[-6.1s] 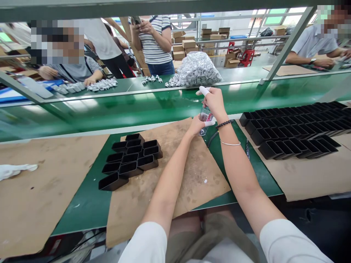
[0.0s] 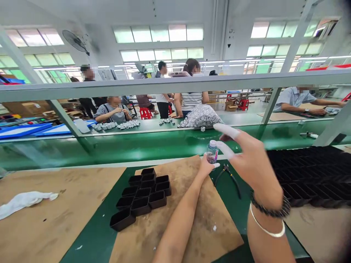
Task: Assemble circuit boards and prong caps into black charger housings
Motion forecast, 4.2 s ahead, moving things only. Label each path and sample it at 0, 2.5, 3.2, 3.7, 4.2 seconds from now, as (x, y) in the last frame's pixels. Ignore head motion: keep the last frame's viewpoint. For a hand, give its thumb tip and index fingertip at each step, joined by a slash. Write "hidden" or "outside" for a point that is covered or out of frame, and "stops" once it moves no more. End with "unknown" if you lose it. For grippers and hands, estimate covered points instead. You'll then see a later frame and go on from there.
right hand: (222, 148)/(215, 135) (206, 169)/(207, 158) (206, 169)/(206, 161) (209, 169)/(207, 163) (210, 168)/(206, 164)

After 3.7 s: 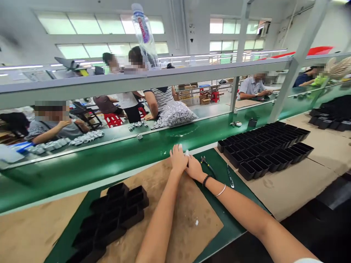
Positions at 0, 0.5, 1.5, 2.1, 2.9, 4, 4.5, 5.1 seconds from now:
green circuit board with wired prong cap: (236, 124) (236, 124) (236, 124) (236, 124) (236, 124) (236, 124) (236, 124) (184, 147)
left hand: (184, 150)/(184, 144) (184, 160)/(182, 155) (182, 161)/(181, 154) (181, 155)/(177, 152) unknown

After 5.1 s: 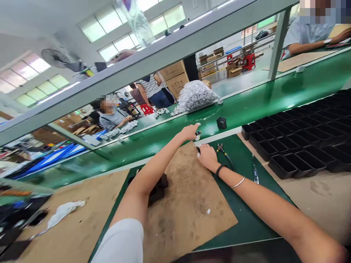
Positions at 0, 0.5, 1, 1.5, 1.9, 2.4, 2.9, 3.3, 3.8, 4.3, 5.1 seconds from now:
green circuit board with wired prong cap: (197, 135) (178, 174) (177, 184) (192, 170) (198, 162) (200, 153) (198, 152) (196, 155) (189, 160) (183, 170) (182, 172)
black charger housing: (154, 195) (154, 195) (156, 195) (174, 172) (172, 172) (180, 169) (185, 169) (187, 172) (189, 170) (183, 170) (181, 172)
black charger housing: (158, 183) (158, 183) (159, 184) (175, 164) (169, 164) stops
black charger housing: (156, 175) (156, 175) (160, 170) (164, 164) (168, 160) stops
left hand: (197, 137)/(199, 127) (169, 166)/(175, 156) (158, 202)/(164, 167) (179, 173)/(179, 154) (174, 178)/(179, 166) (185, 174)/(179, 155) (191, 180)/(183, 155) (195, 178)/(188, 165) (196, 178)/(191, 163) (193, 175)/(185, 160) (193, 176)/(185, 160)
right hand: (200, 153)/(199, 150) (201, 153)/(197, 143) (182, 188)/(178, 178) (194, 174)/(190, 167) (199, 166)/(196, 159) (203, 149)/(200, 149) (202, 151)/(201, 151) (201, 155)/(198, 155) (193, 163)/(195, 157) (187, 178)/(188, 162) (186, 180)/(188, 164)

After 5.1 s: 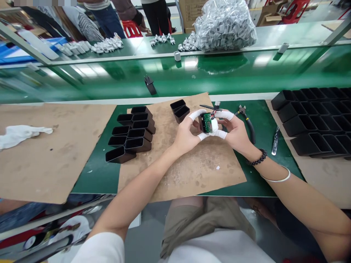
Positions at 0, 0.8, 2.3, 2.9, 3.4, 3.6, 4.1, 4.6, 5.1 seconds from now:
black charger housing: (202, 123) (203, 125) (204, 128) (206, 128) (213, 122) (215, 122) (212, 122) (207, 127) (207, 129)
left hand: (214, 132)/(206, 111) (213, 134)/(204, 113) (210, 136)/(204, 120) (212, 135)/(205, 121) (209, 134)/(207, 117) (200, 127)/(199, 113) (198, 125)/(198, 113) (202, 131)/(204, 115) (203, 128)/(207, 118)
right hand: (208, 135)/(213, 116) (207, 135)/(210, 114) (211, 125)/(216, 114) (210, 127)/(210, 118) (213, 126)/(215, 117) (213, 128)/(212, 121) (211, 128)/(211, 119) (206, 135)/(203, 126) (208, 132)/(202, 125)

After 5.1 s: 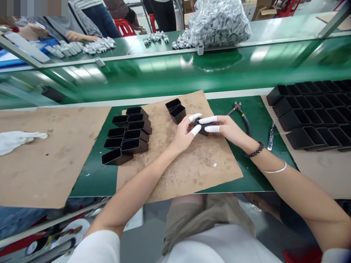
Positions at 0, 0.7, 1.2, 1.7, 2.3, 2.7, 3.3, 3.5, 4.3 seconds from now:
green circuit board with wired prong cap: hidden hidden hidden hidden (212, 123) (214, 128) (208, 111) (205, 105) (222, 66)
black charger housing: (203, 127) (206, 122) (202, 121) (207, 125) (203, 124) (205, 128) (203, 118) (201, 114) (221, 77)
left hand: (199, 126)/(203, 116) (189, 118)/(192, 110) (207, 128)/(196, 111) (211, 133)/(203, 114) (202, 133)/(201, 115) (204, 141)/(203, 119) (205, 127)/(199, 116) (206, 123)/(196, 114) (211, 131)/(208, 115)
right hand: (205, 130)/(198, 123) (207, 127)/(203, 118) (208, 117)/(204, 120) (211, 117)/(210, 116) (215, 115)/(217, 109) (219, 116)/(221, 103) (226, 103)/(226, 107) (213, 111)/(214, 115) (213, 74)/(218, 68)

